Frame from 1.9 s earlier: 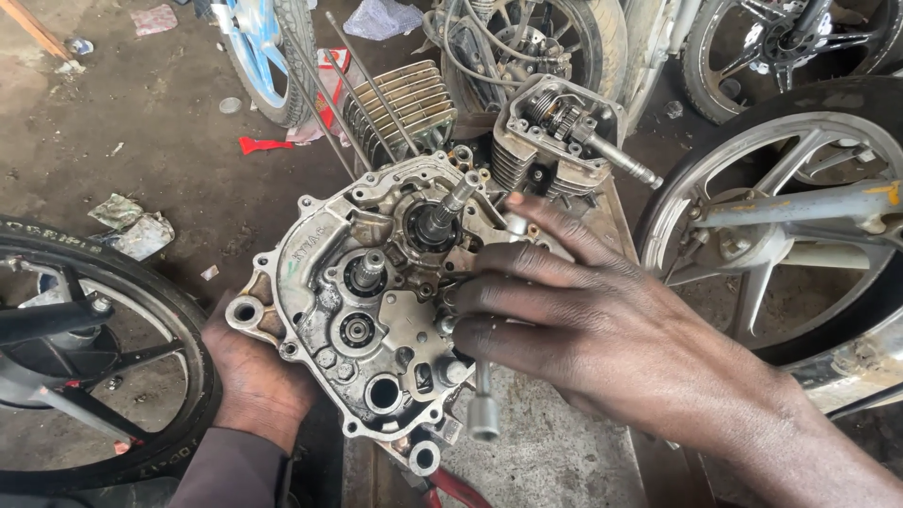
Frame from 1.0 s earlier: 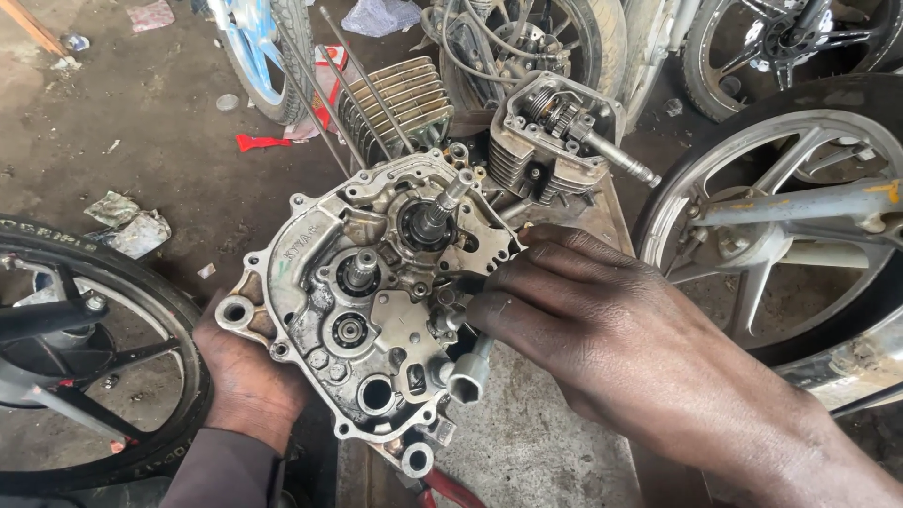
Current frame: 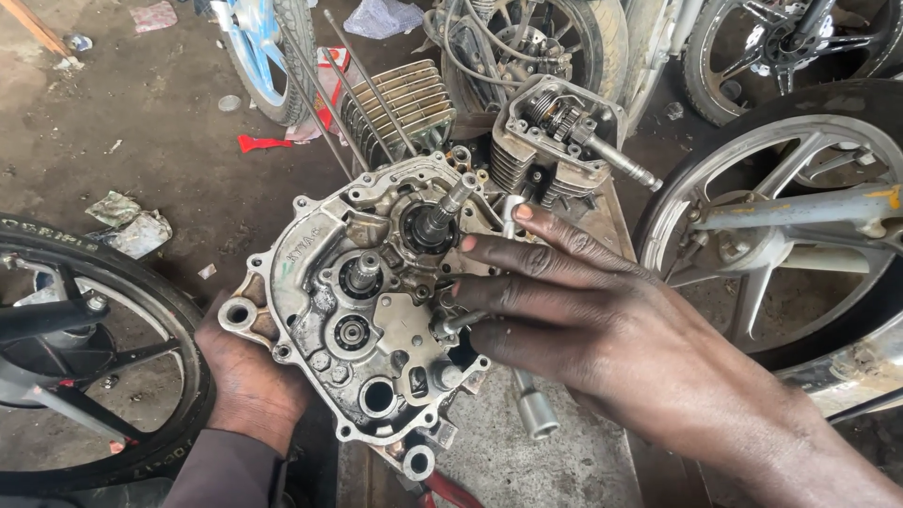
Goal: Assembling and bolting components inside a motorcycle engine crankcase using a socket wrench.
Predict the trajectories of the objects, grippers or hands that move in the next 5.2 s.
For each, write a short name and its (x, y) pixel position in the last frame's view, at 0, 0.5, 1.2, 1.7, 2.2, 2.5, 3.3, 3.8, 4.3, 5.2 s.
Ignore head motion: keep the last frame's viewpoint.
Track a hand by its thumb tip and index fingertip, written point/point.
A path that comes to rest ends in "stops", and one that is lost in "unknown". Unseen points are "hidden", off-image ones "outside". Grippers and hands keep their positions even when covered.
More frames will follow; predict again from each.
silver T-handle socket wrench: (511, 322) (497, 320) (501, 321) (504, 330) (485, 319) (499, 304) (516, 329) (500, 317) (501, 318) (493, 320)
left hand: (252, 279)/(273, 270) (253, 270)/(293, 243) (252, 275)/(292, 240) (255, 272)/(296, 235) (253, 278)/(262, 285) (248, 277)/(290, 240) (252, 279)/(262, 288) (254, 269)/(298, 235) (252, 275)/(293, 241) (254, 271)/(298, 233)
right hand: (501, 360)/(483, 345) (488, 333)/(518, 342) (515, 320)/(479, 324) (491, 351)/(476, 345) (478, 340)/(477, 323) (509, 323)/(508, 314) (502, 363)/(481, 350) (483, 338)/(509, 343) (506, 333)/(511, 329) (484, 348)/(491, 330)

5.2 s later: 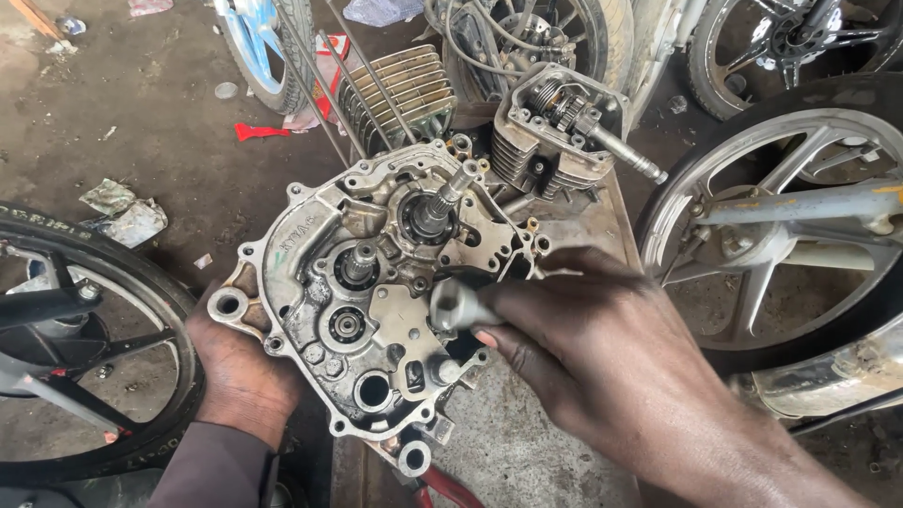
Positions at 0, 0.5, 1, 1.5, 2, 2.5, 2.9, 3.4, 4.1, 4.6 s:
silver T-handle socket wrench: (491, 313) (501, 317) (502, 320) (497, 319) (510, 334) (484, 316) (473, 332) (488, 329) (485, 320) (500, 326)
left hand: (244, 261)/(290, 222) (240, 265)/(287, 225) (244, 266)/(280, 240) (249, 270)/(248, 283) (249, 266)/(253, 284) (238, 261)/(283, 225) (238, 267)/(270, 237) (243, 264)/(277, 239) (247, 265)/(281, 236) (239, 269)/(272, 235)
right hand: (482, 342)/(489, 324) (490, 343)/(533, 356) (486, 346)/(533, 370) (503, 333)/(467, 304) (510, 365)/(471, 352) (478, 342)/(477, 308) (475, 357)/(496, 358) (504, 329)/(456, 311) (476, 338)/(494, 353) (483, 346)/(513, 366)

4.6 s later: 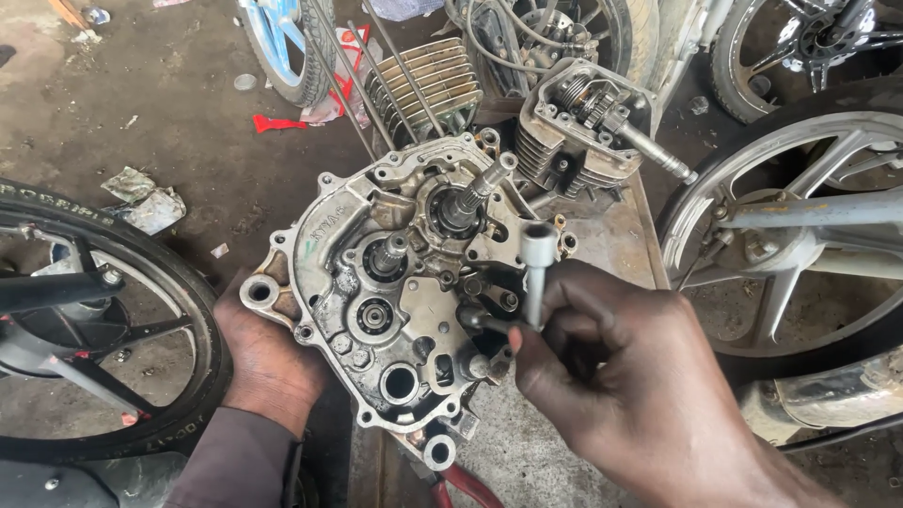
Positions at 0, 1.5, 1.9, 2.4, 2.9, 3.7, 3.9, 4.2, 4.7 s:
silver T-handle socket wrench: (532, 322) (508, 312) (511, 310) (514, 312) (525, 304) (545, 318) (533, 325) (504, 304) (523, 300)
left hand: (267, 257)/(299, 224) (265, 256)/(309, 220) (267, 255)/(306, 223) (267, 252)/(309, 224) (271, 254)/(301, 236) (270, 248)/(316, 212) stops
right hand: (513, 341)/(545, 363) (502, 336)/(512, 329) (503, 338)/(525, 338) (492, 337)/(522, 350) (518, 327)/(544, 337) (534, 341)/(515, 335) (526, 337)/(504, 331) (522, 324)/(496, 308) (508, 322)/(522, 344)

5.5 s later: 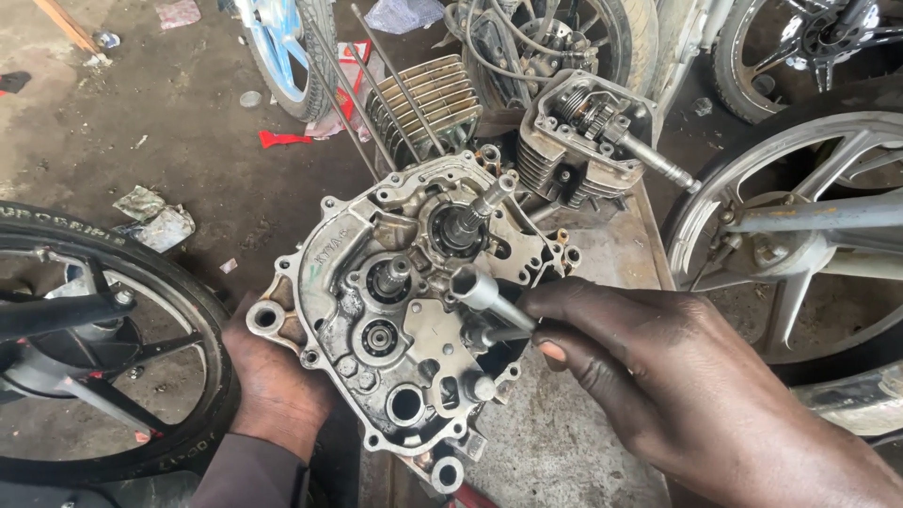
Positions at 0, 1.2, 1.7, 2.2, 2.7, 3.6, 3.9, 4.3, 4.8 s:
silver T-handle socket wrench: (525, 323) (497, 324) (518, 353) (532, 316) (518, 338) (504, 322) (501, 332) (516, 340) (511, 349)
left hand: (276, 278)/(323, 241) (280, 277)/(329, 239) (280, 278)/(329, 237) (278, 278)/(328, 237) (275, 277)/(320, 242) (277, 279)/(322, 245) (272, 280)/(308, 251) (274, 279)/(314, 250) (278, 282)/(321, 248)
right hand: (537, 355)/(512, 320) (508, 348)/(542, 342) (497, 364)/(480, 337) (523, 340)/(562, 351) (533, 339)/(493, 335) (500, 344)/(501, 324) (511, 350)/(508, 324) (569, 330)/(503, 344) (525, 348)/(494, 345)

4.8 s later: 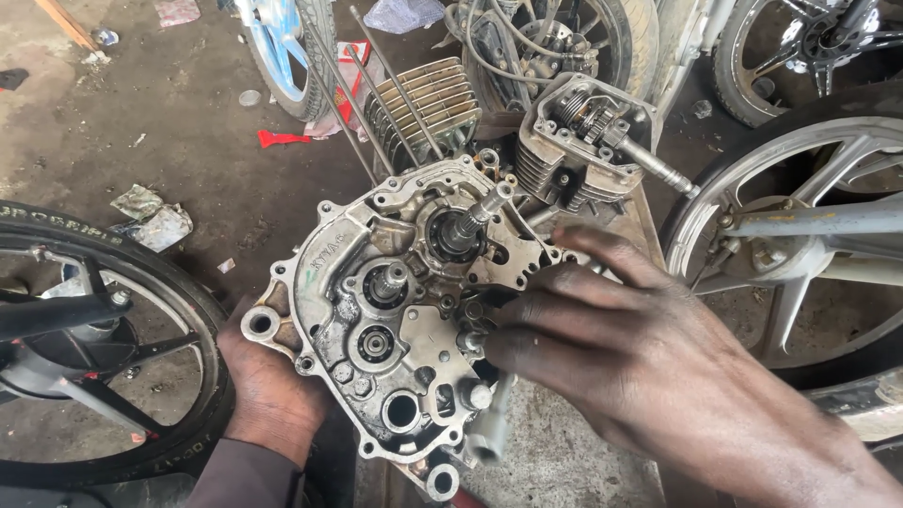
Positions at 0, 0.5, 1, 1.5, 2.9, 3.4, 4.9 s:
silver T-handle socket wrench: (511, 356) (512, 331) (523, 334) (505, 359) (512, 350) (513, 350) (507, 357)
left hand: (277, 284)/(320, 249) (267, 282)/(306, 253) (267, 283)/(308, 251) (270, 281)/(306, 251) (269, 283)/(303, 251) (278, 284)/(294, 283) (270, 282)/(306, 248)
right hand: (524, 354)/(493, 351) (506, 356)/(523, 368) (527, 362)/(549, 364) (549, 353)/(483, 349) (521, 340)/(497, 346) (535, 337)/(489, 336) (526, 359)/(485, 349)

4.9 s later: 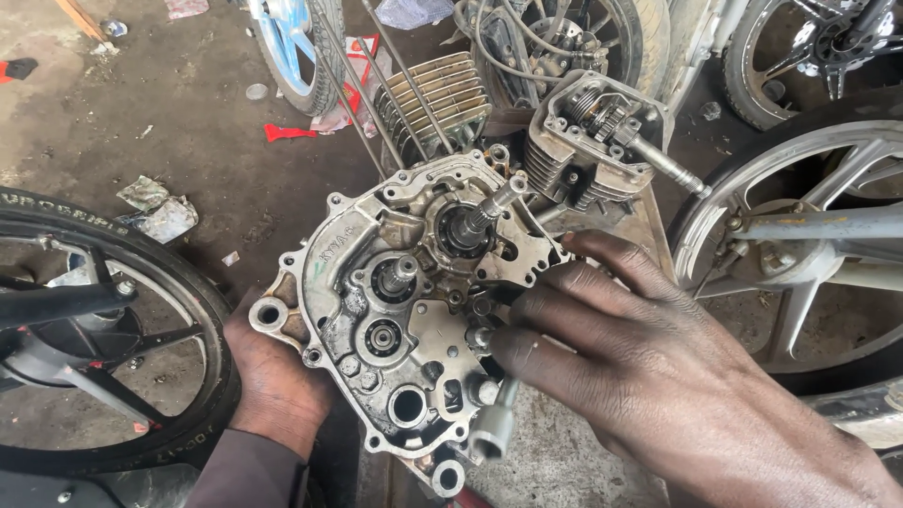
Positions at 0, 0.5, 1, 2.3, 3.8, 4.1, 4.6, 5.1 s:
silver T-handle socket wrench: (516, 353) (537, 321) (547, 334) (533, 334) (520, 358) (530, 328) (530, 323) (511, 357)
left hand: (277, 274)/(313, 240) (280, 278)/(294, 287) (277, 273)/(315, 237) (282, 277)/(286, 295) (283, 273)/(331, 234) stops
right hand: (537, 355)/(495, 344) (524, 338)/(574, 371) (526, 356)/(575, 381) (514, 341)/(552, 374) (549, 363)/(506, 365) (521, 348)/(544, 363) (545, 350)/(547, 338) (551, 353)/(495, 343)

